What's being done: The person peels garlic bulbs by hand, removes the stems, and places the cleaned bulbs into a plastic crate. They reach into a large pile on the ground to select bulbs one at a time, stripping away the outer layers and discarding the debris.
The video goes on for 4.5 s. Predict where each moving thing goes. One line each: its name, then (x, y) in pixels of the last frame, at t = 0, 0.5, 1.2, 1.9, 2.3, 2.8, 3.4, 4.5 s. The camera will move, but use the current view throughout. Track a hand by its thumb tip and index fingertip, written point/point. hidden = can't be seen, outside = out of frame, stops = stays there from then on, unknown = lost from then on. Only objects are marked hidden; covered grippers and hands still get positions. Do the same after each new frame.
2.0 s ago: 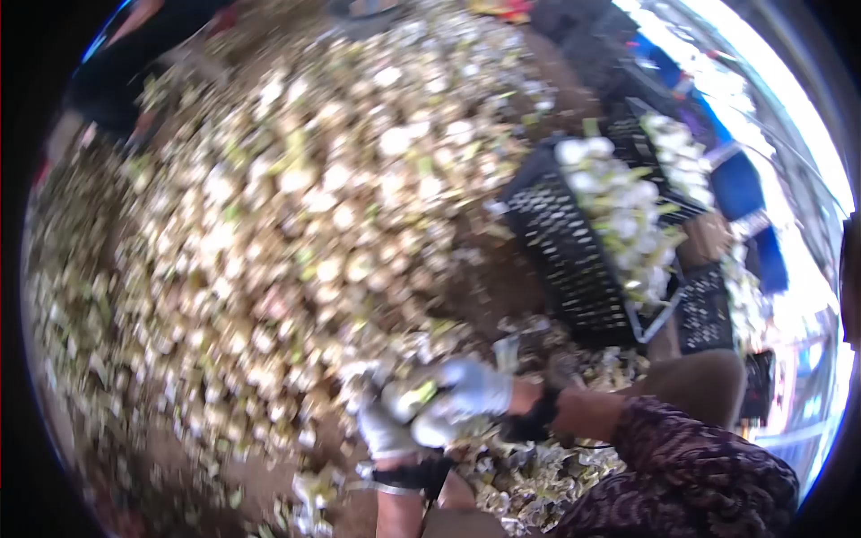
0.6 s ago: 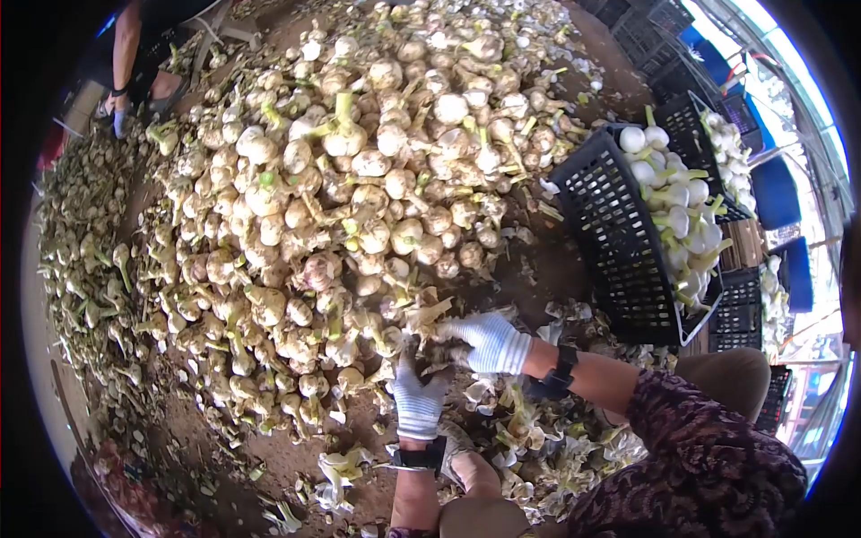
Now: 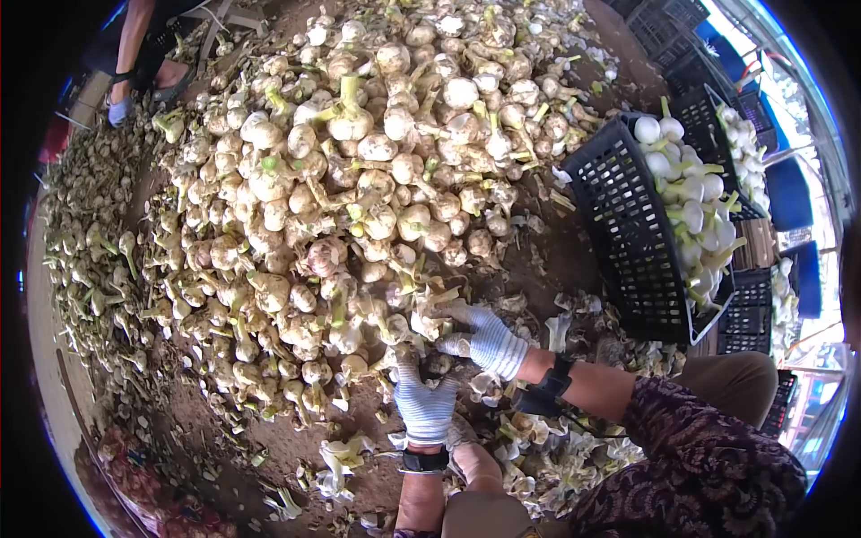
garlic bulb with green stem: (433, 358) (417, 360) (336, 486) hidden hidden hidden hidden hidden
small garlic bulb: hidden hidden hidden (449, 270) (417, 377) (418, 385) (423, 389) (420, 393)
left hand: (454, 368)/(420, 345) (413, 372)/(413, 356) (341, 488)/(324, 480) (352, 493)/(331, 480) (423, 382)/(404, 359) (442, 391)/(413, 372) (445, 395)/(416, 380) (388, 393)/(425, 383)
right hand: (439, 348)/(430, 316) (451, 353)/(421, 317) (449, 347)/(432, 319) (465, 286)/(455, 271) (439, 384)/(429, 356) (425, 372)/(411, 348) (430, 377)/(414, 352) (450, 341)/(439, 308)

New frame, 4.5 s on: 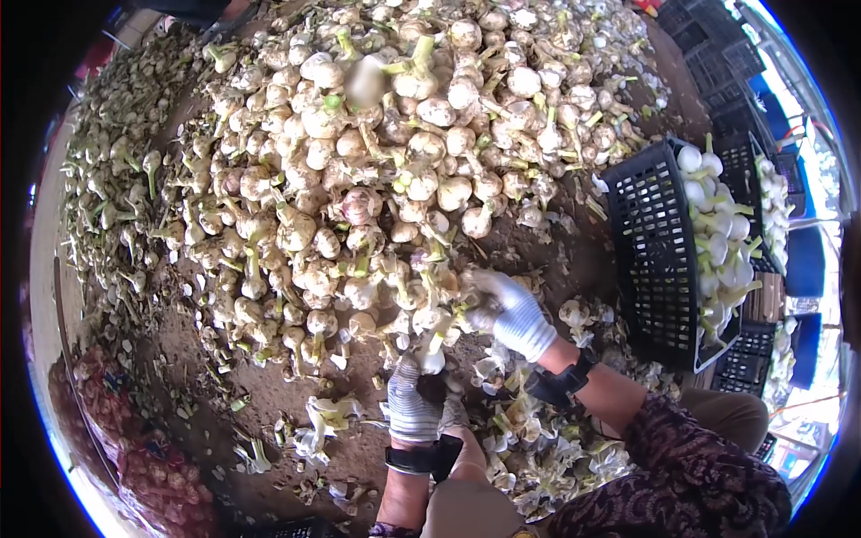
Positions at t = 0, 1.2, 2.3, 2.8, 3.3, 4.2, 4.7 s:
small garlic bulb: (432, 360) (439, 358) (441, 363) (456, 330) (444, 345) (455, 338) (455, 347)
left hand: (400, 354)/(438, 352) (424, 361)/(432, 347) (423, 363)/(423, 344) (456, 397)/(461, 384) (443, 358)/(435, 338) (423, 369)/(421, 358) (426, 361)/(433, 358)
right hand: (472, 314)/(468, 278) (455, 348)/(442, 314) (457, 357)/(451, 339) (480, 313)/(474, 308) (467, 351)/(463, 335) (479, 323)/(477, 317) (469, 339)/(465, 330)

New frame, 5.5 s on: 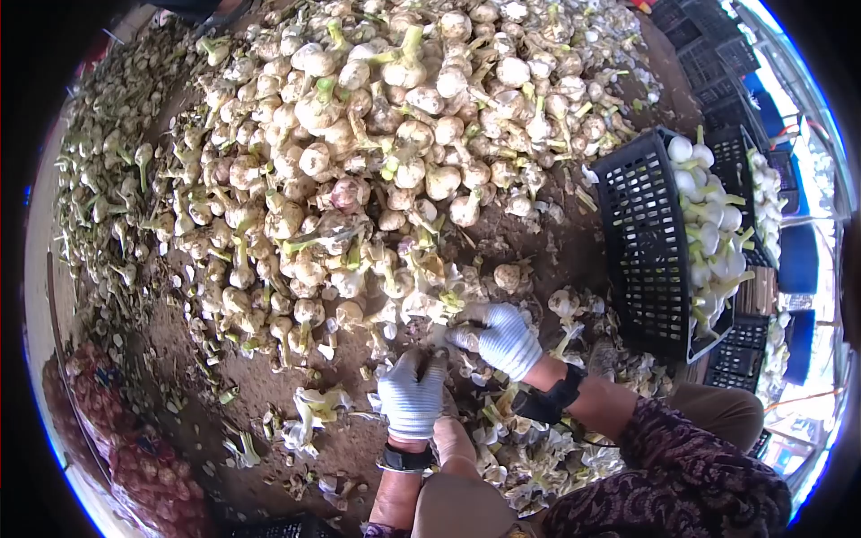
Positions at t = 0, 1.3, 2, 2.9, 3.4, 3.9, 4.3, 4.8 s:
small garlic bulb: (433, 352) (432, 396) (441, 386) (440, 390) (444, 396) (436, 382) (429, 375) (452, 358)
garlic bulb with green stem: (507, 277) (507, 272) (441, 352) (435, 361) (433, 346) (438, 346) (477, 342) (495, 309)
left hand: (435, 356)/(429, 358) (430, 372)/(433, 360) (448, 355)/(432, 333) (431, 354)/(432, 332) (449, 352)/(422, 327) (420, 349)/(426, 332) (429, 349)/(415, 338) (464, 365)/(460, 358)
right hand: (455, 333)/(456, 321) (504, 281)/(505, 258) (504, 300)/(489, 268) (465, 348)/(449, 321) (455, 353)/(442, 335) (480, 314)/(474, 288) (490, 314)/(478, 312) (515, 285)/(508, 287)

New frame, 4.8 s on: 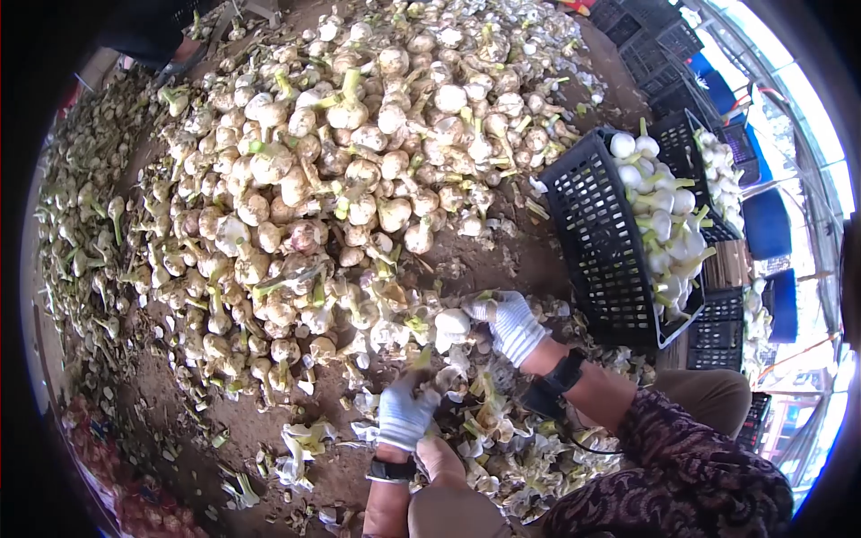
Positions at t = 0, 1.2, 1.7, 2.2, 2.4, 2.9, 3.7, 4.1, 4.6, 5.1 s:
small garlic bulb: (422, 378) (612, 214) hidden hidden hidden hidden hidden hidden hidden hidden
garlic bulb with green stem: (452, 327) (617, 247) hidden hidden hidden hidden hidden hidden hidden hidden
garlic bulb with green stem: hidden hidden hidden (528, 305) (490, 317) (441, 362) (429, 374) (428, 383) (452, 374) (449, 374)
left hand: (434, 383)/(430, 377) (482, 362)/(485, 348) (487, 432)/(492, 419) (443, 400)/(436, 387) (453, 381)/(436, 345) (464, 375)/(426, 340) (444, 388)/(416, 353) (406, 374)/(437, 361) (483, 390)/(437, 349) (442, 379)/(458, 365)
right hand: (469, 302)/(464, 305) (629, 237)/(620, 215) (715, 157)/(713, 143) (534, 315)/(527, 298) (505, 329)/(500, 320) (442, 345)/(442, 311) (443, 360)/(431, 321) (463, 370)/(446, 326) (483, 353)/(468, 336) (478, 383)/(470, 344)

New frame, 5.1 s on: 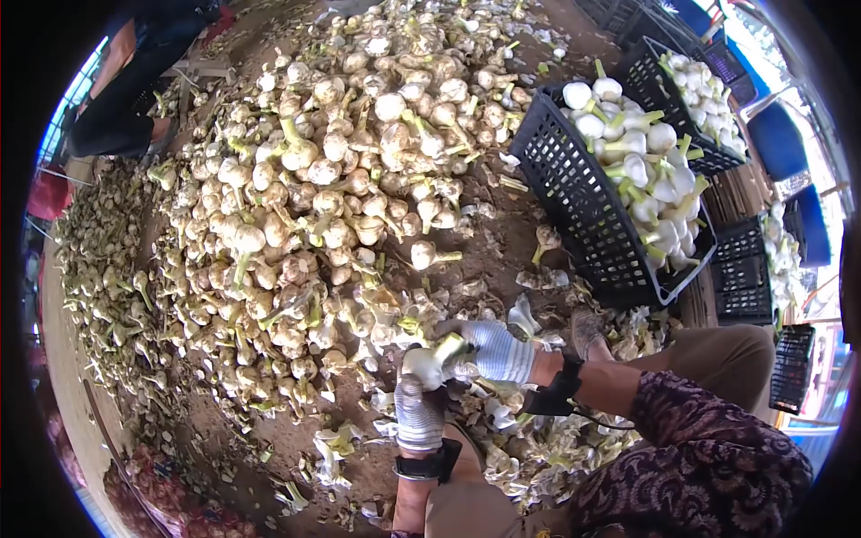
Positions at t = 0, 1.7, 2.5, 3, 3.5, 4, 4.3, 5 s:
garlic bulb with green stem: (422, 367) (456, 336) hidden hidden hidden hidden hidden hidden
garlic bulb with green stem: (424, 254) (424, 254) (424, 254) (433, 344) (427, 354) (419, 360) (415, 358) (414, 365)
left hand: (402, 374)/(430, 358) (465, 354)/(448, 360) (473, 402)/(472, 389) (447, 371)/(404, 333) (445, 363)/(414, 340) (443, 357)/(414, 341) (397, 367)/(416, 347) (388, 363)/(422, 351)
right hand: (447, 373)/(434, 338) (495, 337)/(485, 326) (481, 235)/(472, 226) (464, 333)/(440, 319) (424, 342)/(421, 303) (436, 345)/(425, 314) (435, 346)/(421, 317) (443, 330)/(434, 297)

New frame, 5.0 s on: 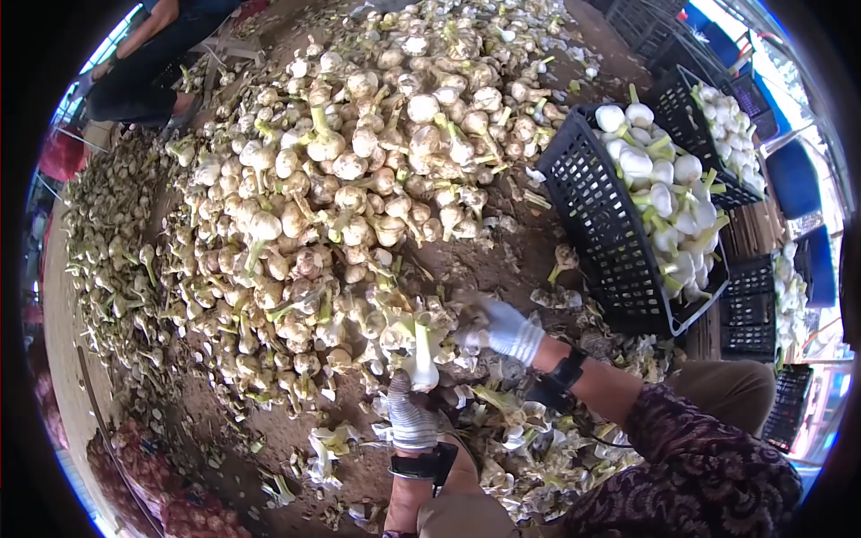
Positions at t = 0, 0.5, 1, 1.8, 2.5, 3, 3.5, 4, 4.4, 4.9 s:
garlic bulb with green stem: (424, 374) (455, 359) (463, 324) (642, 135) hidden hidden hidden hidden hidden hidden
garlic bulb with green stem: (565, 258) (565, 258) (565, 258) (565, 258) (544, 267) (452, 370) (450, 378) (429, 374) (440, 391) (449, 392)
left hand: (400, 370)/(435, 361) (411, 371)/(395, 357) (452, 390)/(440, 378) (495, 416)/(488, 407) (463, 396)/(461, 382) (459, 383)/(439, 355) (463, 388)/(436, 360) (430, 384)/(427, 359) (409, 376)/(449, 371) (420, 378)/(407, 355)
right hand: (458, 342)/(451, 307) (465, 336)/(459, 332) (481, 304)/(477, 311) (648, 138)/(644, 117) (537, 270)/(535, 265) (449, 359)/(452, 334) (456, 364)/(446, 334) (451, 373)/(444, 341) (456, 355)/(443, 345) (460, 372)/(452, 355)

